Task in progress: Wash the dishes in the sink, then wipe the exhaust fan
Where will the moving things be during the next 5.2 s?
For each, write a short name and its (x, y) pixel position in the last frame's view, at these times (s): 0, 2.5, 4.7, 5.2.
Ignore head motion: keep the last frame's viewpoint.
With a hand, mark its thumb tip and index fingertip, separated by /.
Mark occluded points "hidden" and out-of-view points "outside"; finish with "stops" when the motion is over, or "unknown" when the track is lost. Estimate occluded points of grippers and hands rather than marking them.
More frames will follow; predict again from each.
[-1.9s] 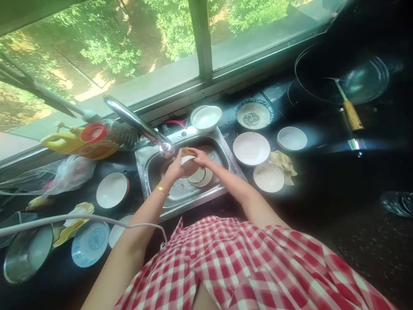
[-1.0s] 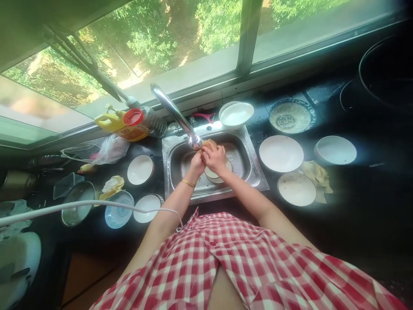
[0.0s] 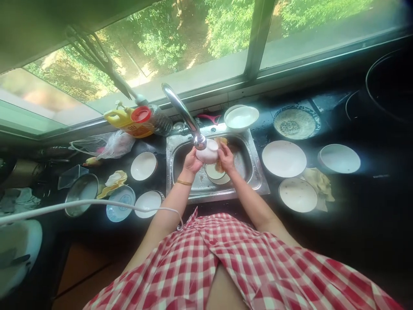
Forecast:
yellow-brown dishcloth: (221, 144) (227, 162) stops
small white bowl: (208, 153) (204, 163) (145, 202) (145, 202)
left hand: (197, 145)/(202, 140) (202, 167)/(200, 163) (205, 152)/(206, 155) (206, 155)/(206, 155)
right hand: (219, 147)/(218, 142) (211, 162)/(209, 161) (208, 156)/(207, 154) (205, 161)/(205, 161)

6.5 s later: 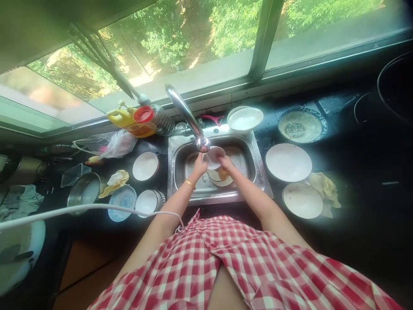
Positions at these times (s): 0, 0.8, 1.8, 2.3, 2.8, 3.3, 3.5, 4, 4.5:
yellow-brown dishcloth: (222, 164) (216, 147) (213, 146) (221, 165) (214, 149) (214, 158) (215, 150) hidden hidden
small white bowl: (215, 158) (214, 157) (204, 153) (210, 157) (206, 159) (204, 163) (206, 160) (214, 161) (207, 152)
left hand: (207, 161)/(207, 150) (213, 152)/(216, 150) (199, 145)/(202, 142) (201, 150)/(204, 149) (201, 150)/(203, 150) (200, 154)/(201, 154) (201, 153)/(202, 153) (217, 156)/(217, 156) (218, 167)/(220, 161)

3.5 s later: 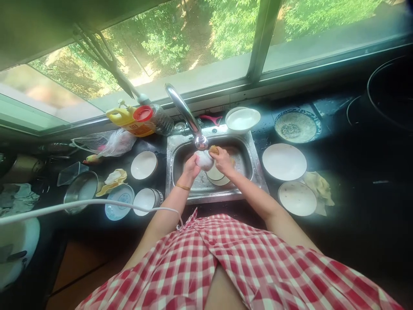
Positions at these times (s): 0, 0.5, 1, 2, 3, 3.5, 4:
yellow-brown dishcloth: (214, 151) hidden hidden hidden hidden (231, 179) (216, 169)
small white bowl: (205, 160) (212, 161) (206, 152) (218, 159) (215, 167) (216, 162) (213, 160)
left hand: (199, 153)/(201, 153) (215, 156)/(215, 156) (216, 167)/(218, 161) unknown
right hand: (216, 159)/(209, 157) (209, 147)/(208, 154) (212, 149)/(211, 147) (219, 158)/(216, 156) (222, 163)/(216, 156) (223, 159)/(224, 162) (208, 157)/(207, 157)

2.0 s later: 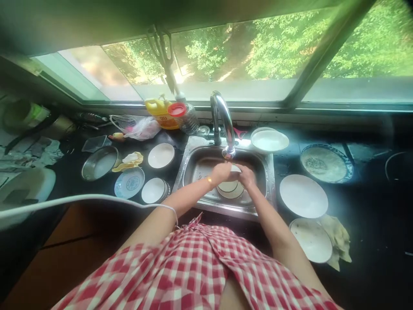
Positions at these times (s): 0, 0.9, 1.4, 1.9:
yellow-brown dishcloth: hidden hidden (240, 195) (229, 180)
small white bowl: (232, 171) (227, 177) (229, 173) (228, 170)
right hand: (234, 170)/(232, 168) (236, 176)/(231, 167) (238, 172)/(237, 175) (224, 166)/(223, 166)

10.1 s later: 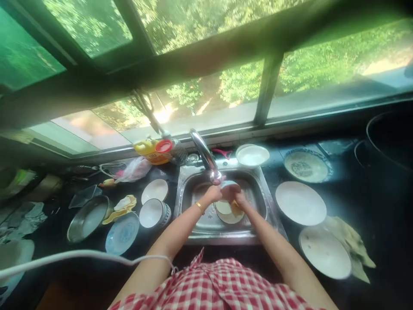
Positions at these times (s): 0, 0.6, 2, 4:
yellow-brown dishcloth: (241, 198) (244, 208) (234, 202) (229, 217)
left hand: (224, 193)/(227, 180) (231, 208)/(234, 203) unknown

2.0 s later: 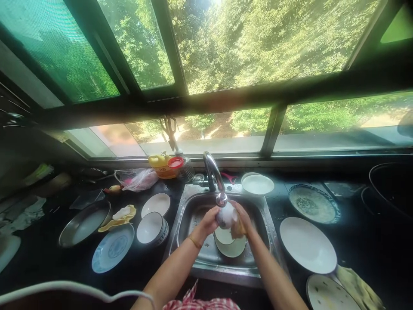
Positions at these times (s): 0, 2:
yellow-brown dishcloth: (237, 228) (231, 245)
right hand: (232, 203)/(228, 202) (230, 213)/(226, 218)

